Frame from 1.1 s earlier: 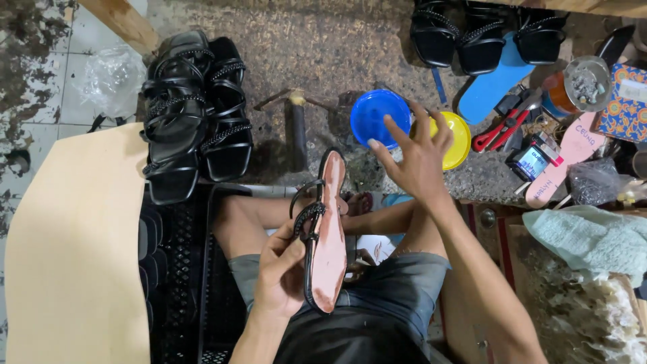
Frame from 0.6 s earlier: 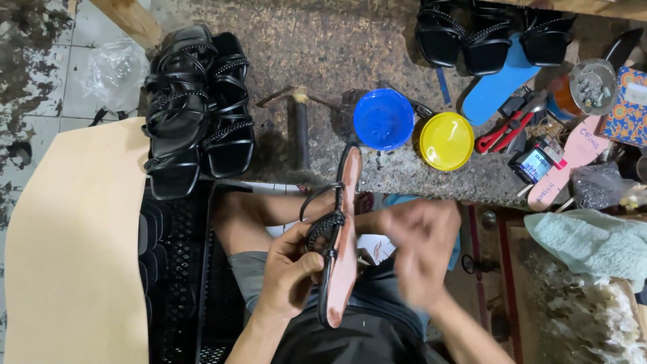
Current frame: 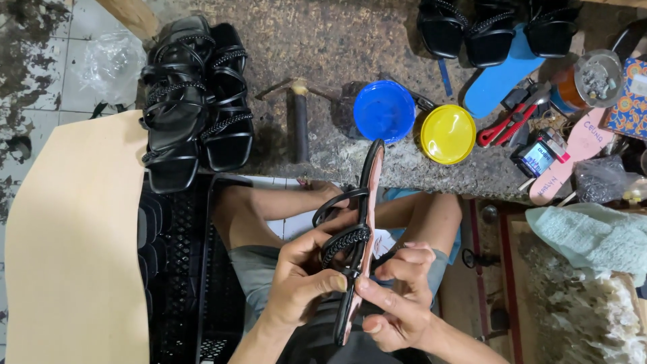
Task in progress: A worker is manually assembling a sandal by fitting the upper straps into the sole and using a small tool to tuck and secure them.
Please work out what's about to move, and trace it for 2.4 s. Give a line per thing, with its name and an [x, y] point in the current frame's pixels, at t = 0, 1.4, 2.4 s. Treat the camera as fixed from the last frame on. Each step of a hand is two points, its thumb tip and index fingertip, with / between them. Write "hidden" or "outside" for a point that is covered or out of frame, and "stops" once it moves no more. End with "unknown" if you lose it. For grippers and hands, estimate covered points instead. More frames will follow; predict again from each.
black strappy sandal with pink underside: [360, 241] [348, 235] [351, 240]
left hand: [347, 277]/[344, 257] [334, 241]/[330, 243] [336, 231]/[336, 236]
right hand: [375, 323]/[356, 283] [344, 355]/[341, 305] [345, 344]/[337, 283]

